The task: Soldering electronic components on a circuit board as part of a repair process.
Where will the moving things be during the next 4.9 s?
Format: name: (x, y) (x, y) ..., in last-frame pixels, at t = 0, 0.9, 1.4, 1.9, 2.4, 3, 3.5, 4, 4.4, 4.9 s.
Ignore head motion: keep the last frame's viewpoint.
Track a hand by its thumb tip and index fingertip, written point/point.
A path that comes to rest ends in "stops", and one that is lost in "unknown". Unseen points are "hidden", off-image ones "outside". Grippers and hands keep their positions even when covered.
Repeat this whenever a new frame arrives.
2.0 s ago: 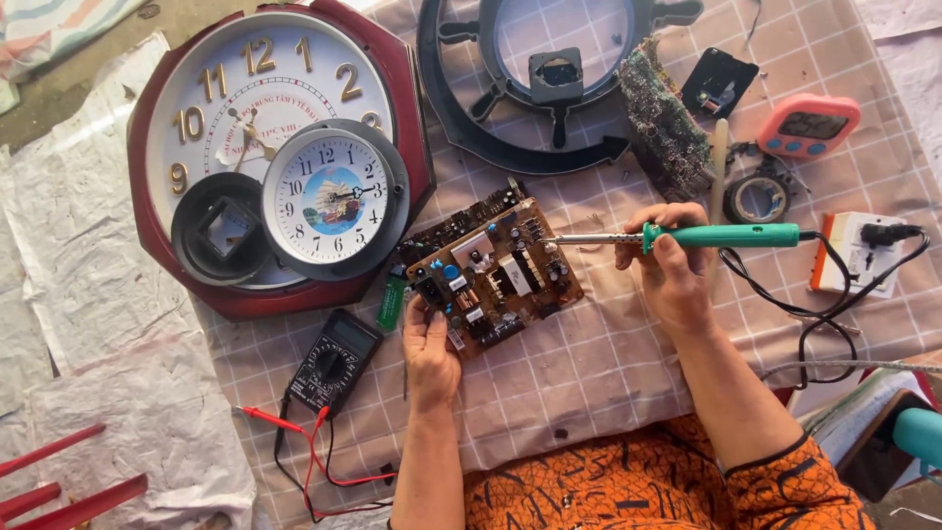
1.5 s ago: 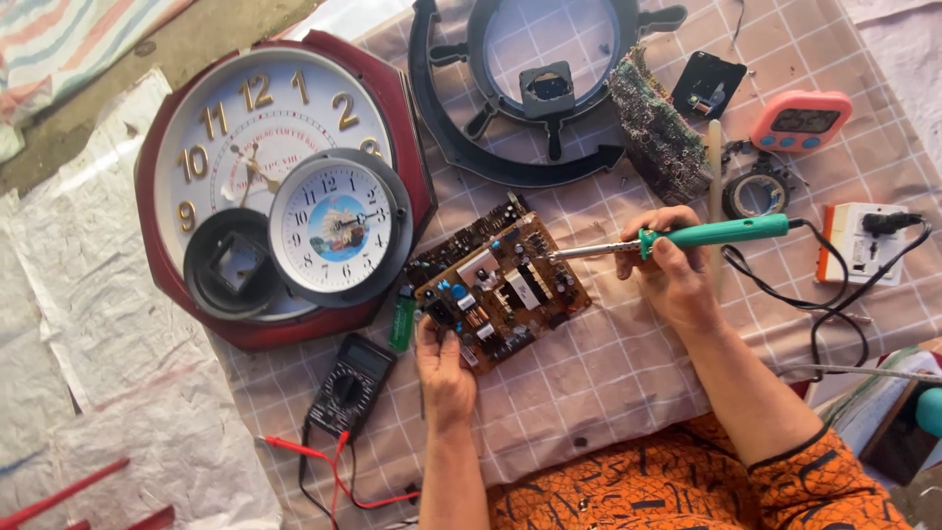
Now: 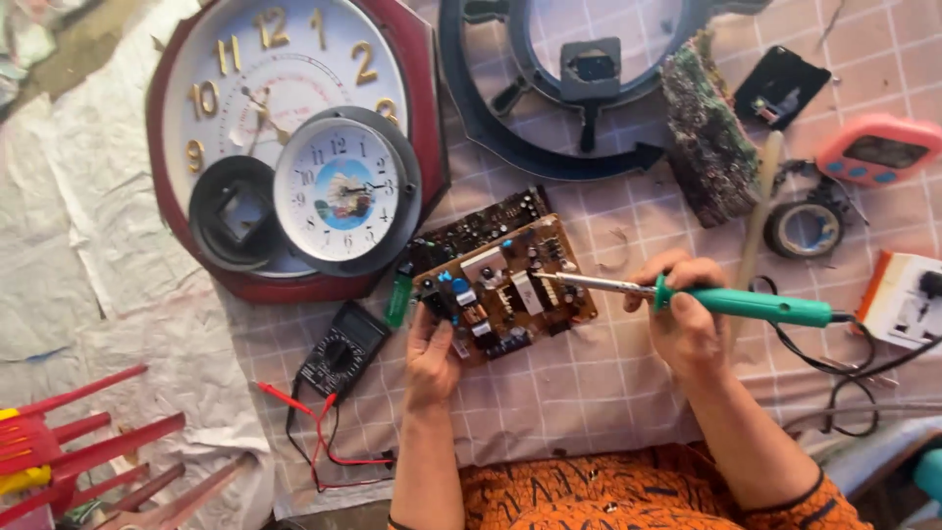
green-handled soldering iron: (692, 297) (633, 310) (698, 288) (704, 283) (713, 280) (707, 288) (715, 285) (714, 291) (715, 297) (709, 301)
right hand: (683, 297)/(676, 289) (622, 316)/(623, 302) (694, 294)/(693, 280) (704, 284)/(698, 269) (714, 279)/(710, 266) (705, 285)/(686, 268) (712, 278)/(697, 268) (704, 284)/(689, 273) (702, 291)/(688, 278) (692, 295)/(676, 283)

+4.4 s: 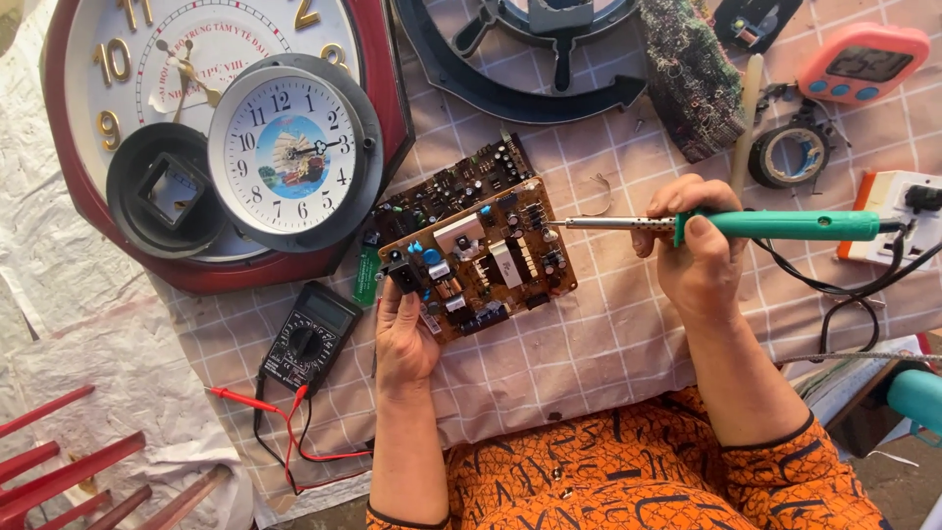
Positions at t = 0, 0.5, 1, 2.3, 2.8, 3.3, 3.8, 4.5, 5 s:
green-handled soldering iron: (711, 225) (706, 230) (712, 230) (709, 234) (700, 243) (715, 239) (712, 238) (722, 234) (734, 234)
right hand: (699, 219)/(680, 210) (688, 225)/(669, 217) (695, 225)/(674, 218) (693, 229)/(672, 221) (669, 241)/(655, 229) (693, 240)/(671, 222) (680, 237)/(672, 224) (694, 231)/(682, 224) (703, 227)/(691, 226)

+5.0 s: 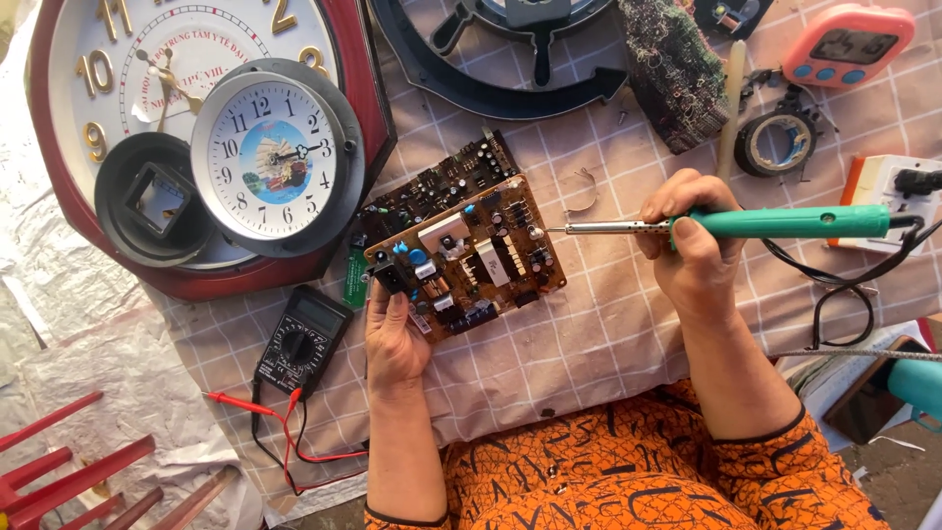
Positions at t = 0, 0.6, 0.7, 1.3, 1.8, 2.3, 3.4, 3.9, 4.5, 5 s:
green-handled soldering iron: (715, 225) (703, 229) (700, 230) (708, 225) (699, 209) (702, 209) (682, 226) stops
right hand: (683, 219)/(673, 218) (663, 228)/(653, 224) (662, 227)/(652, 223) (674, 223)/(663, 220) (655, 215)/(652, 194) (659, 209)/(659, 204) (626, 236)/(630, 224) (629, 234)/(633, 225) (635, 230)/(638, 221) (629, 237)/(636, 229)

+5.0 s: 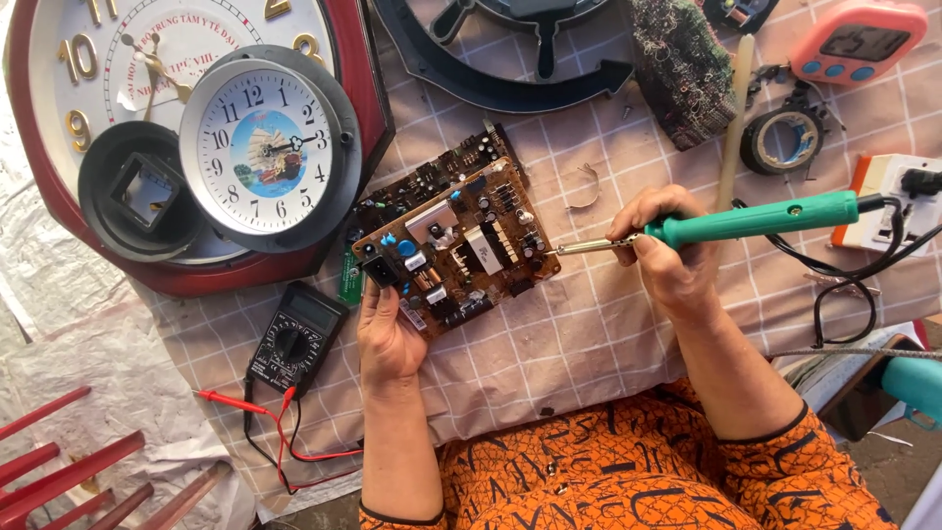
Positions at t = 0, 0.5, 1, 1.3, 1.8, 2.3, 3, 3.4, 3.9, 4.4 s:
green-handled soldering iron: (698, 230) (701, 229) (718, 223) (696, 227) (675, 237) (675, 249) (677, 254) (688, 238) stops
left hand: (383, 287)/(377, 260) (386, 286)/(378, 259) (387, 287)/(379, 262) (390, 289)/(383, 263) (397, 294)/(384, 264) stops
right hand: (637, 237)/(643, 228) (639, 235)/(645, 226) (669, 227)/(671, 216) (652, 230)/(655, 215) (633, 245)/(640, 220) (638, 252)/(637, 235) (637, 257)/(639, 247) (660, 239)/(659, 230) stops

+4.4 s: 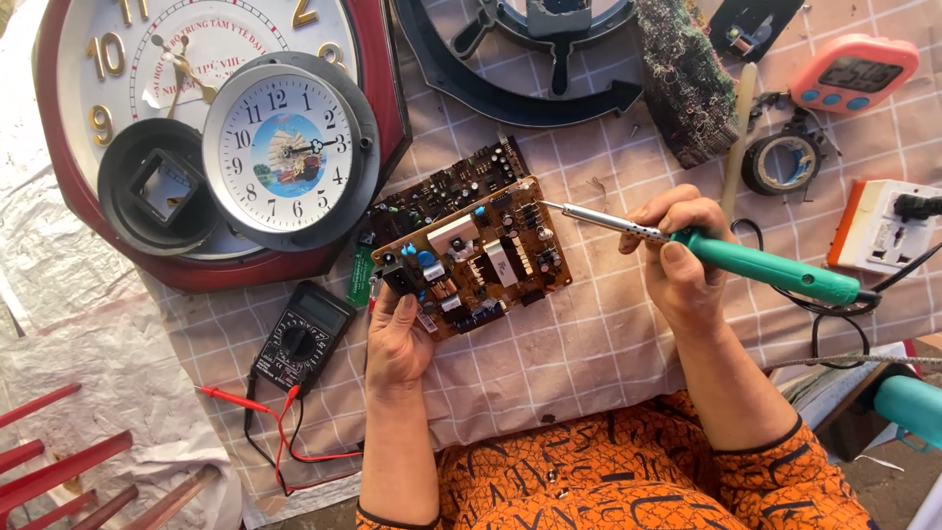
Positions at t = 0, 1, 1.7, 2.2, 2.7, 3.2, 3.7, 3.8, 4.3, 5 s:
green-handled soldering iron: (699, 246) (691, 238) (687, 238) (702, 243) (698, 250) (691, 246) (681, 255) (685, 254) (687, 249) (652, 267)
light brown circuit board: (473, 258) (474, 261) (475, 260) (478, 262) (487, 278) stops
left hand: (408, 295)/(399, 267) (413, 295)/(405, 269) (413, 295)/(403, 264) (416, 296)/(406, 264) (424, 301)/(417, 263) stops
right hand: (672, 245)/(669, 235) (674, 242)/(666, 224) (668, 241)/(661, 223) (676, 241)/(674, 232) (663, 250)/(662, 240) (654, 245)/(651, 237) (641, 258)/(639, 246) (644, 256)/(640, 245) (655, 250)/(652, 242) (620, 280)/(613, 265)

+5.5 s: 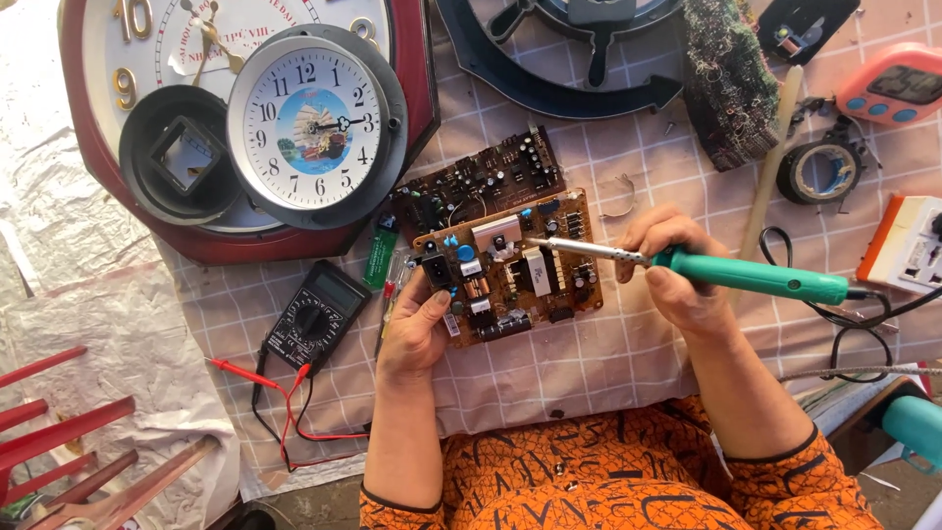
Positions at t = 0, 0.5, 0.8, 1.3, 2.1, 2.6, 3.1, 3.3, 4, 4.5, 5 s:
green-handled soldering iron: (686, 265) (674, 268) (671, 270) (679, 262) (733, 241) (729, 235) (713, 242) (730, 233) (746, 240) (767, 244) (734, 260)
light brown circuit board: (509, 266) (510, 268) (508, 266) (508, 270) (499, 249) stops
left hand: (447, 294)/(440, 256) (449, 295)/(442, 255) (449, 293)/(441, 255) (445, 295)/(434, 259) (432, 283)/(425, 247) stops
right hand: (649, 272)/(645, 256) (634, 280)/(630, 263) (633, 276)/(631, 263) (636, 265)/(632, 253) (702, 234)/(698, 224) (699, 228)/(698, 218) (683, 237)/(682, 226) (705, 228)/(700, 219) (720, 234)/(715, 227) (732, 234)/(722, 229) (696, 260)/(686, 248)

